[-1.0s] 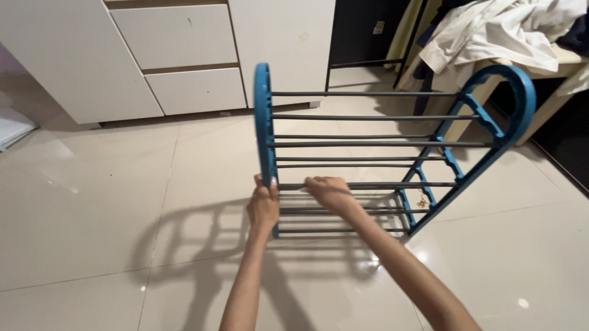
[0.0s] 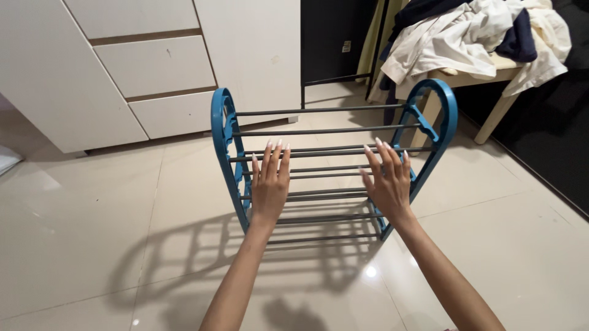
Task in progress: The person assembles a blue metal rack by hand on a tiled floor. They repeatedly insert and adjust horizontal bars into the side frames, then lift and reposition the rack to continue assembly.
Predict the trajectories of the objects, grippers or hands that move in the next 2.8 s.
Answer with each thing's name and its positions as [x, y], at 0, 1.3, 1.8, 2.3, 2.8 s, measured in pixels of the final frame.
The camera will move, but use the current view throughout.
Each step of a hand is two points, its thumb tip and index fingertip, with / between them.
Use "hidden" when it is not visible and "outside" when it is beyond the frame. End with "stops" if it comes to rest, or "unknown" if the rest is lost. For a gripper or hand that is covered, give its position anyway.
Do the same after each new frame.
blue metal shoe rack: [327, 167] [318, 166] [315, 157] [318, 157] [312, 156]
left hand: [286, 170]/[288, 149] [272, 163]/[279, 152] [291, 171]/[279, 144] [291, 167]/[282, 136] [257, 154]/[263, 144]
right hand: [365, 169]/[366, 151] [370, 196]/[379, 147] [353, 171]/[362, 131] [346, 156]/[350, 128] [348, 141]/[352, 136]

